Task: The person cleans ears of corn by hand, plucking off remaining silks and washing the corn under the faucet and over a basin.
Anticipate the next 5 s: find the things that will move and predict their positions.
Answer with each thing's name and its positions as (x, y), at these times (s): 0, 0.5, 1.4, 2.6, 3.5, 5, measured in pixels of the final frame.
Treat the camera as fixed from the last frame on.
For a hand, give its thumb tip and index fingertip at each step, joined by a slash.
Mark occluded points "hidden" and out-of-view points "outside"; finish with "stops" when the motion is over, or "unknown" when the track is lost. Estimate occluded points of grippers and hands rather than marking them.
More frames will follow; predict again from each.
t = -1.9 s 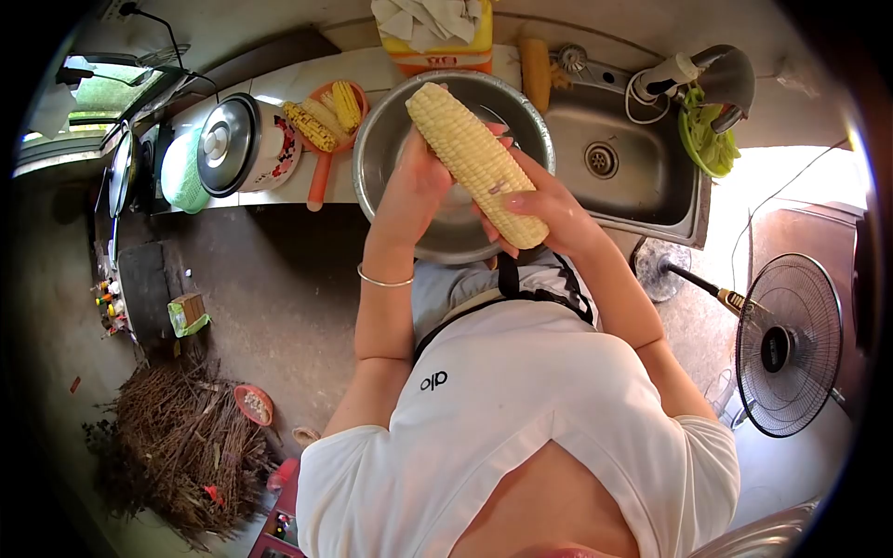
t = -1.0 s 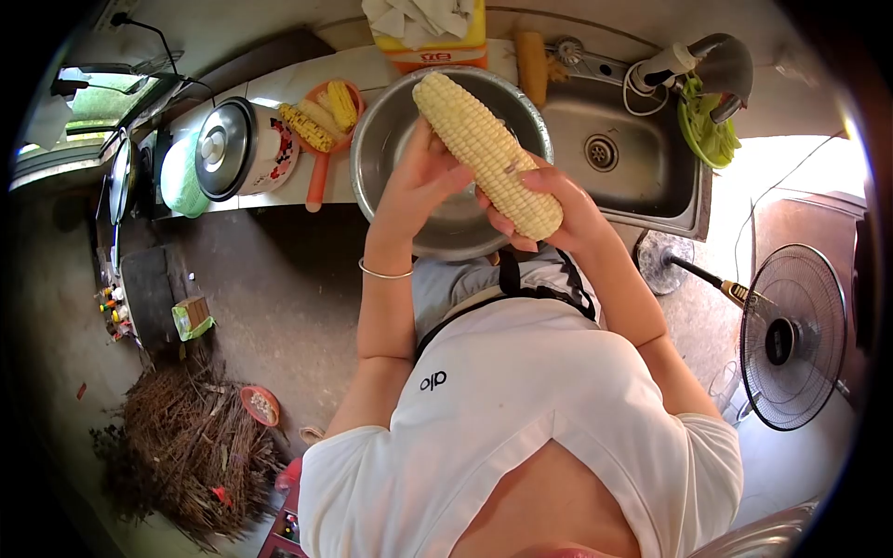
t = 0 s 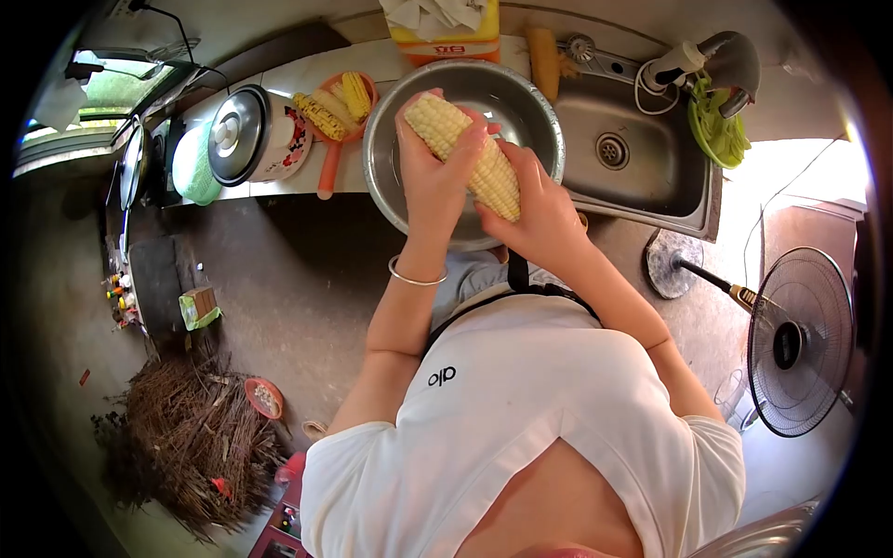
pale yellow husked ear of corn: (466, 152) (456, 166) (449, 155) (474, 165) (487, 159) (490, 167)
left hand: (479, 130)/(435, 89) (448, 125)/(434, 109) (436, 110)/(427, 95) (415, 101)/(427, 119) (440, 99)/(463, 104) (443, 137)/(423, 140)
right hand: (484, 212)/(505, 151) (479, 223)/(493, 160) (477, 207)/(483, 147) (515, 204)/(502, 150) (518, 206)/(521, 148) (529, 212)/(521, 153)

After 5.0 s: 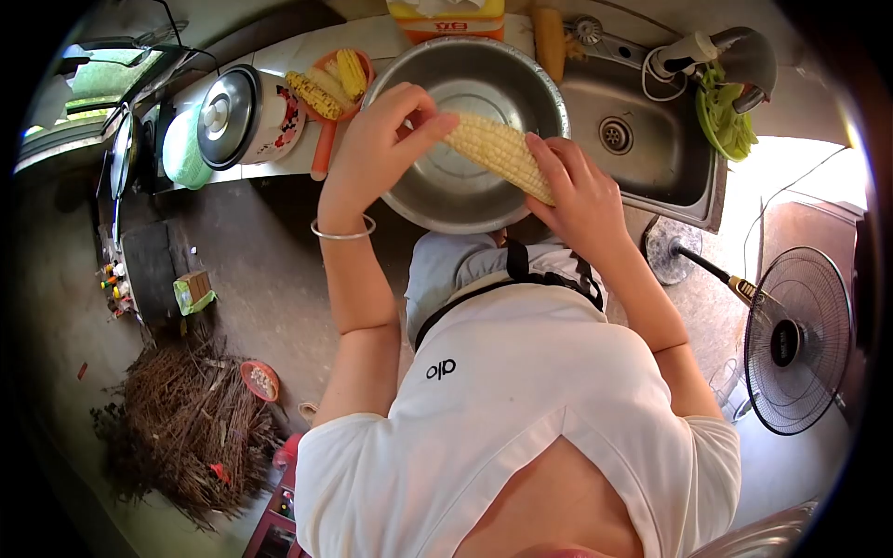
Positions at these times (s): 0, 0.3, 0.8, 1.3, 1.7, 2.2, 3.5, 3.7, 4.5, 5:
pale yellow husked ear of corn: (497, 151) (501, 160) (507, 161) (501, 137) (508, 127) (509, 123) (516, 109) (528, 115) (524, 105) (527, 105)
left hand: (447, 118)/(425, 120) (439, 136)/(432, 132) (419, 120)/(422, 120) (498, 109)/(484, 79) (500, 126)/(484, 62) (495, 136)/(478, 68) (540, 126)/(485, 47) (534, 144)/(492, 55) (553, 130)/(510, 58) (563, 139)/(529, 68)
right hand: (536, 199)/(531, 137) (537, 209)/(534, 148) (543, 208)/(546, 148) (527, 191)/(544, 134) (528, 187)/(554, 122) (521, 188)/(551, 118) (517, 186)/(543, 115) (533, 182)/(538, 118) (526, 180)/(549, 106) (523, 201)/(548, 99)

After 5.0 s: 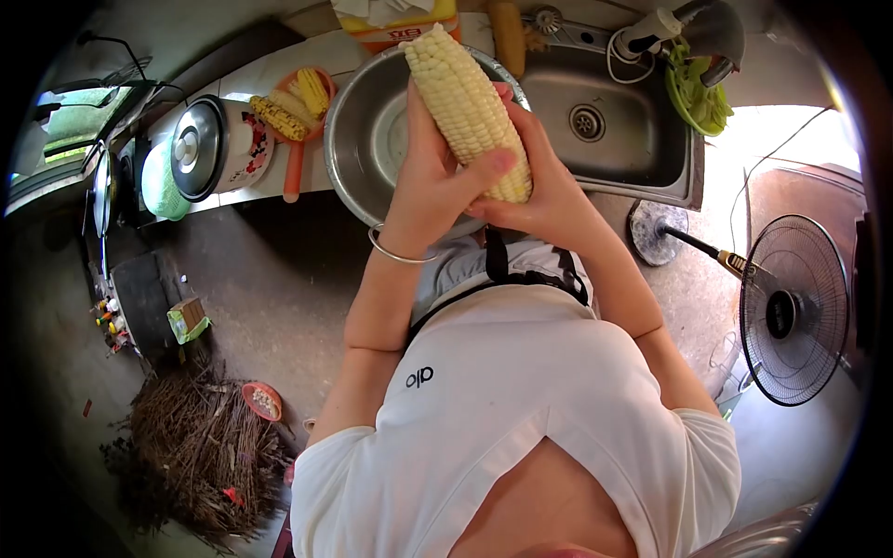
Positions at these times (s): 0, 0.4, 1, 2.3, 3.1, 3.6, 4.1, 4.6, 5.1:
pale yellow husked ear of corn: (467, 113) (463, 118) (471, 121) (462, 113) (461, 105) (476, 113) (494, 109) (514, 103) (469, 105)
left hand: (505, 145)/(467, 73) (490, 145)/(445, 62) (509, 167)/(443, 61) (474, 134)/(423, 64) (469, 124)/(418, 53) (470, 125)/(429, 63) (426, 126)/(438, 133) (442, 126)/(447, 117) (445, 102)/(467, 87)
right hand: (475, 212)/(493, 102) (469, 224)/(485, 102) (473, 231)/(491, 103) (475, 209)/(480, 92) (471, 197)/(483, 79) (495, 206)/(474, 107) (522, 188)/(481, 100) (575, 135)/(492, 110) (494, 181)/(459, 108)

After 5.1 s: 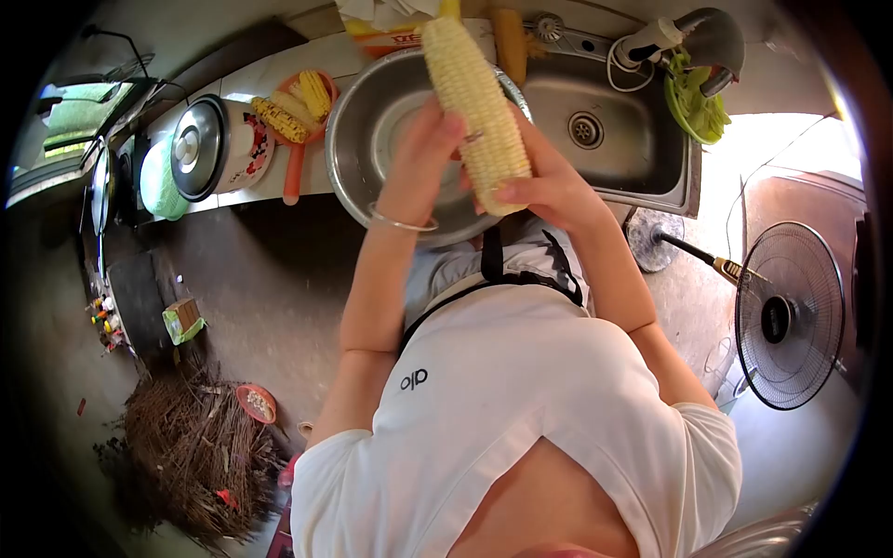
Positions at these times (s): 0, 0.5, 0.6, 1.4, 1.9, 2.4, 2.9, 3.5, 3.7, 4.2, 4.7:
pale yellow husked ear of corn: (476, 113) (372, 118) (351, 122) (373, 126) (361, 136) (382, 142) (389, 148) (385, 152) (385, 155) (388, 148) (394, 148)
left hand: (453, 109)/(473, 94) (333, 111)/(375, 79) (314, 116)/(354, 86) (364, 118)/(371, 90) (324, 125)/(369, 97) (353, 133)/(383, 92) (354, 141)/(386, 106) (353, 142)/(372, 104) (348, 145)/(376, 108) (354, 140)/(380, 103) (361, 138)/(385, 101)
right hand: (499, 189)/(465, 115) (473, 145)/(455, 128) (472, 148)/(459, 130) (418, 167)/(434, 164) (444, 154)/(446, 139) (398, 148)/(437, 158) (406, 155)/(434, 159) (399, 149)/(422, 147) (406, 150)/(422, 149) (411, 138)/(426, 134) (428, 133)/(443, 125)

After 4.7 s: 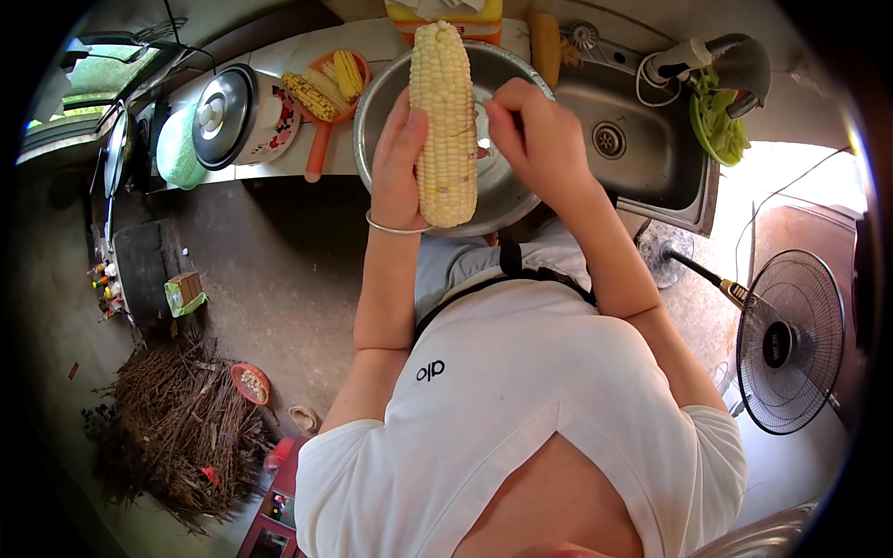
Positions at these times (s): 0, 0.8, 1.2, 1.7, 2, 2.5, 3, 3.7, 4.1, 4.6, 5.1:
left hand: (413, 109)/(438, 79) (439, 113)/(420, 73) (441, 113)/(419, 69) (399, 108)/(427, 75) (394, 108)/(435, 81) (422, 113)/(412, 78) (430, 120)/(421, 84) (445, 115)/(431, 80) (430, 108)/(431, 79) (445, 107)/(439, 75) (446, 105)/(446, 72)
right hand: (479, 114)/(495, 108) (488, 123)/(484, 117) (489, 121)/(495, 111) (502, 117)/(502, 109) (498, 122)/(497, 106) (493, 161)/(488, 139) (491, 152)/(496, 142) (499, 158)/(497, 147) (493, 151)/(501, 134) (511, 140)/(515, 126) (497, 141)/(500, 125)

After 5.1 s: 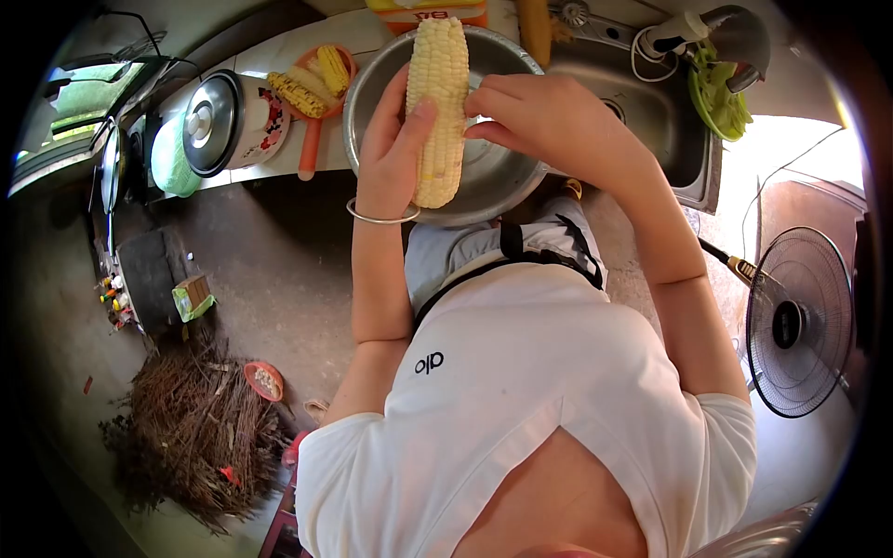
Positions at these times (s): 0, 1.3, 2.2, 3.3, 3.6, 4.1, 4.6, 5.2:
pale yellow husked ear of corn: (437, 112) (424, 116) (429, 145) (472, 166) (483, 173) (478, 166) (480, 164) (460, 170)
left hand: (422, 98)/(422, 61) (377, 97)/(426, 63) (451, 159)/(413, 93) (490, 176)/(459, 109) (487, 185)/(473, 111) (490, 177)/(460, 107) (481, 171)/(473, 102) (454, 176)/(432, 112)
right hand: (481, 130)/(481, 114) (481, 90)/(498, 112) (451, 120)/(485, 141) (487, 131)/(516, 154) (528, 131)/(540, 165) (503, 132)/(522, 154) (502, 127)/(520, 146) (466, 151)/(514, 140)

